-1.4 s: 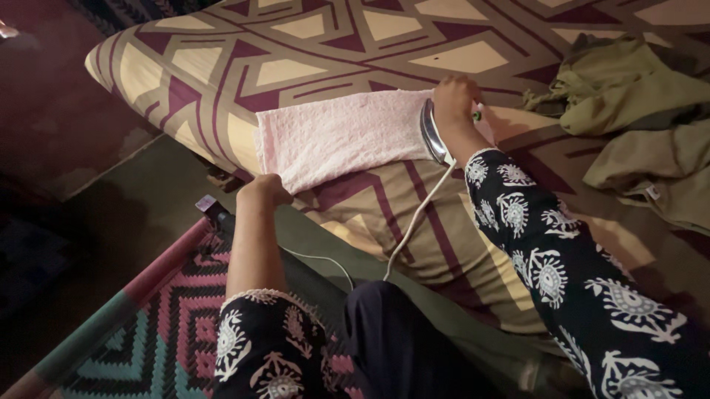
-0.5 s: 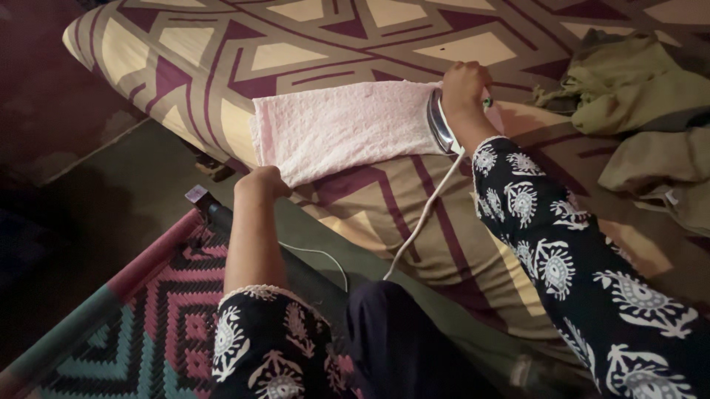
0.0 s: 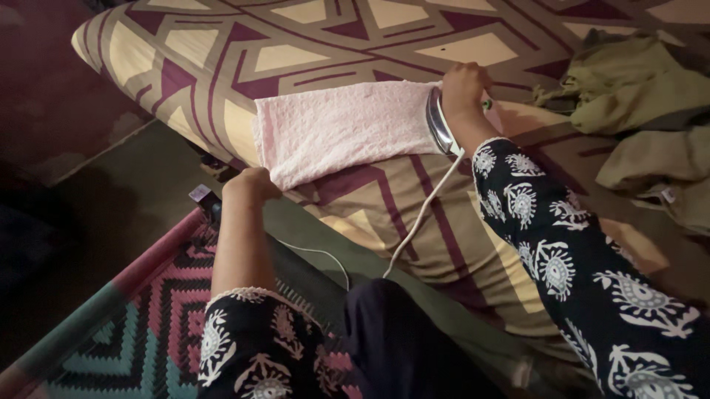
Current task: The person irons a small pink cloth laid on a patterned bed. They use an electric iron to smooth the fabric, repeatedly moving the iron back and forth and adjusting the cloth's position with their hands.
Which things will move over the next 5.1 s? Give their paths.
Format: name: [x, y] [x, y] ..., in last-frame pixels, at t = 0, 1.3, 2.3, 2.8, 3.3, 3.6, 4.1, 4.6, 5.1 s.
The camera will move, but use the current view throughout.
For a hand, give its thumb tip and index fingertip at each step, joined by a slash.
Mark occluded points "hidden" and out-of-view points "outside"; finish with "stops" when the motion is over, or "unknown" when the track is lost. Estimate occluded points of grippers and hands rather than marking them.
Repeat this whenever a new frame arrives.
left hand: [275, 197]/[267, 186] [305, 200]/[279, 185] [304, 200]/[280, 185] [295, 196]/[279, 189] [309, 197]/[283, 184] [291, 194]/[280, 187] [287, 194]/[278, 183] [299, 183]/[284, 192] [290, 187]/[278, 178]
right hand: [460, 79]/[468, 76] [457, 77]/[463, 75] [444, 97]/[458, 88] [456, 86]/[463, 83] [458, 83]/[464, 79] [458, 79]/[464, 77] [453, 84]/[464, 77] [449, 94]/[462, 87] [459, 85]/[465, 81]

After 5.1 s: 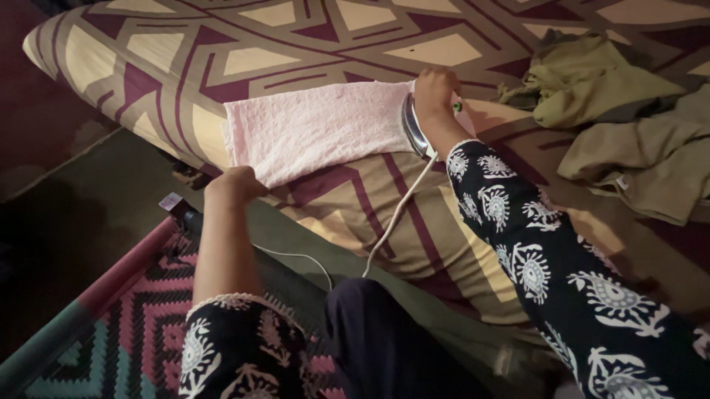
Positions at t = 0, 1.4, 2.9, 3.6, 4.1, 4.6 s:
left hand: [265, 192]/[253, 184] [259, 200]/[247, 202] [244, 207]/[234, 198] [253, 202]/[244, 204] [259, 202]/[250, 202] [262, 200]/[254, 202]
right hand: [431, 86]/[437, 82] [417, 98]/[434, 87] [433, 83]/[440, 81] [417, 98]/[435, 85] [422, 97]/[436, 87] [428, 91]/[438, 84]

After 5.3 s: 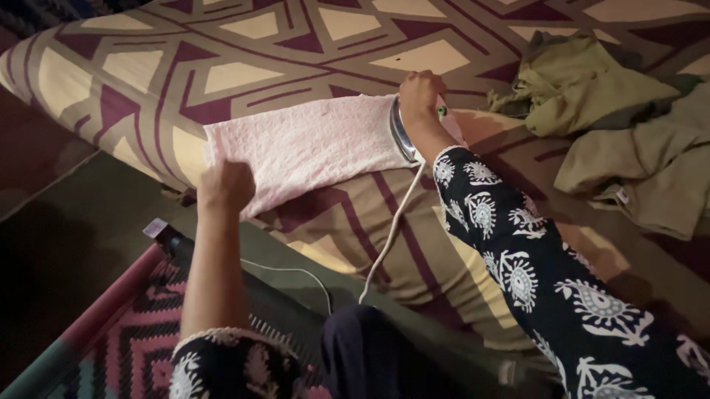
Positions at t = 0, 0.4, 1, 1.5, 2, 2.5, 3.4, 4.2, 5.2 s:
left hand: [248, 174]/[244, 178] [241, 96]/[206, 61] [204, 142]/[118, 140] [230, 254]/[235, 250] [236, 237]/[227, 242] [241, 234]/[234, 234] [242, 233]/[235, 233] [246, 237]/[236, 240] [233, 206]/[226, 213]
right hand: [411, 93]/[422, 87] [412, 89]/[420, 84] [410, 87]/[416, 84] [421, 91]/[423, 88] [427, 88]/[430, 87] stops

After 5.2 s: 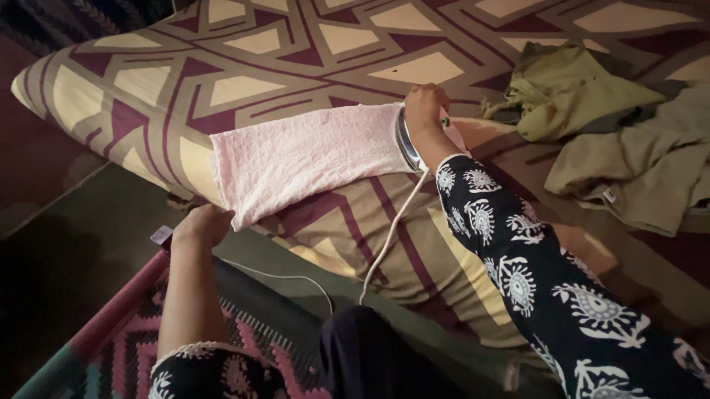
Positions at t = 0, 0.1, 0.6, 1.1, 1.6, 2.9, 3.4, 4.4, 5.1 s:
left hand: [232, 212]/[226, 219] [232, 212]/[227, 217] [221, 218]/[217, 212] [230, 224]/[209, 191] [231, 228]/[218, 186] [232, 240]/[228, 234] [238, 242]/[231, 240] [231, 244]/[226, 244] [218, 254]/[225, 249]

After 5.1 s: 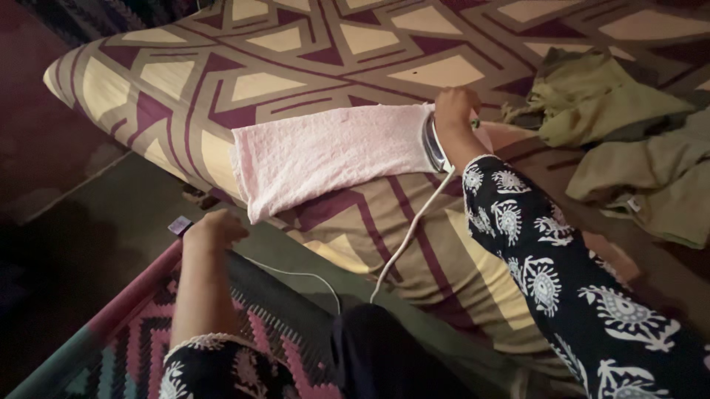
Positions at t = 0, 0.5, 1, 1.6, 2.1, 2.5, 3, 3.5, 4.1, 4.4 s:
left hand: [234, 241]/[241, 237] [234, 234]/[238, 223] [243, 230]/[240, 228] [249, 231]/[244, 229] [250, 231]/[244, 231] [244, 231]/[239, 228] [241, 230]/[237, 230] [240, 236]/[246, 229] [256, 226]/[250, 228] [256, 226]/[250, 227]

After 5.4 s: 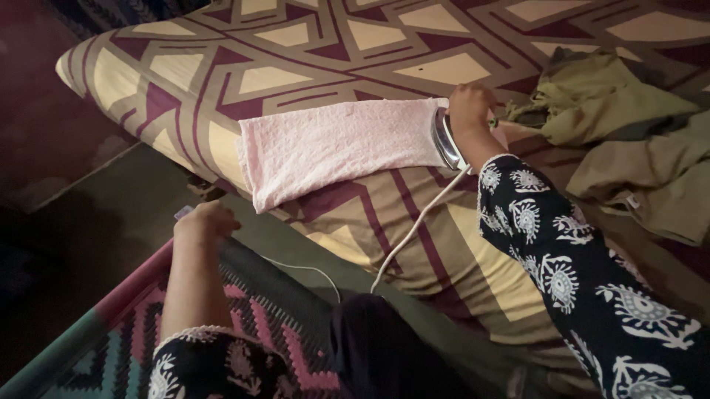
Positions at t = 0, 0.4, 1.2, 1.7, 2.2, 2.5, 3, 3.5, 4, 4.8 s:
electric iron: [461, 137] [462, 136] [459, 133] [460, 135] [460, 134] [458, 134] [461, 129] [461, 134] [465, 139] [346, 136]
left hand: [235, 228]/[229, 226] [232, 185]/[205, 145] [269, 173]/[268, 127] [264, 218]/[261, 209] [248, 162]/[229, 114] [265, 158]/[226, 107] [279, 158]/[232, 112] [274, 168]/[251, 137] [274, 210]/[266, 203] [305, 188]/[292, 160]
right hand: [454, 108]/[474, 99] [452, 109]/[471, 95] [450, 108]/[470, 97] [454, 108]/[471, 98] [453, 109]/[466, 100] [450, 106]/[468, 93] [464, 93]/[474, 89] [460, 100]/[470, 95] [467, 102]/[469, 105] [339, 92]/[340, 97]

